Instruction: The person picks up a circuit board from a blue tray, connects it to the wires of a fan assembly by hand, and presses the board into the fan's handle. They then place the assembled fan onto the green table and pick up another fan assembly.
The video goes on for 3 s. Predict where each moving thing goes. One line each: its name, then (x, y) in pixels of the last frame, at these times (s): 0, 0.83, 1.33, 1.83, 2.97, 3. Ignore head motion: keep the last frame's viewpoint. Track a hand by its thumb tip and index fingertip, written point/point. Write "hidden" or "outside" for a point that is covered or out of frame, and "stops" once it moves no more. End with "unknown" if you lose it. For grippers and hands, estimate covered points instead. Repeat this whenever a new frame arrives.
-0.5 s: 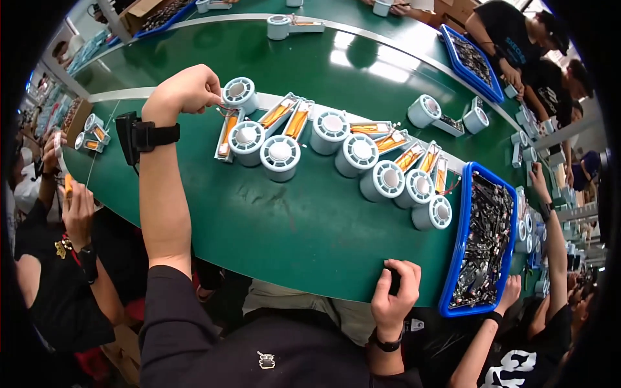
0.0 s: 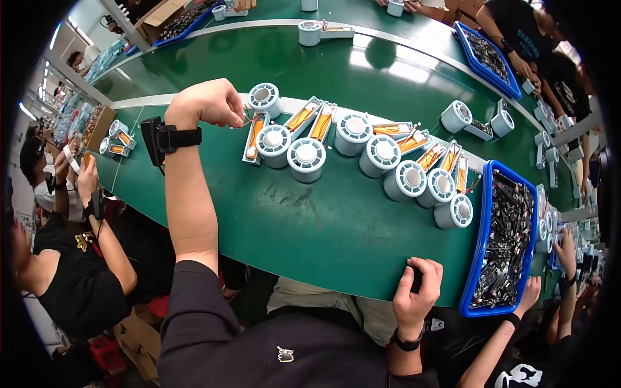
light blue fan assembly: (322, 33) (322, 33) (322, 33) (322, 33) (352, 35) (353, 36)
left hand: (238, 125)/(231, 122) (238, 120)/(239, 115) (233, 120)/(236, 111) (262, 107)/(261, 101) (373, 48)/(364, 28) (372, 47)/(362, 26)
right hand: (408, 271)/(412, 262) (399, 269)/(406, 261) (410, 271)/(412, 263) (408, 271)/(411, 262) (388, 269)/(397, 261) (384, 267)/(392, 259)

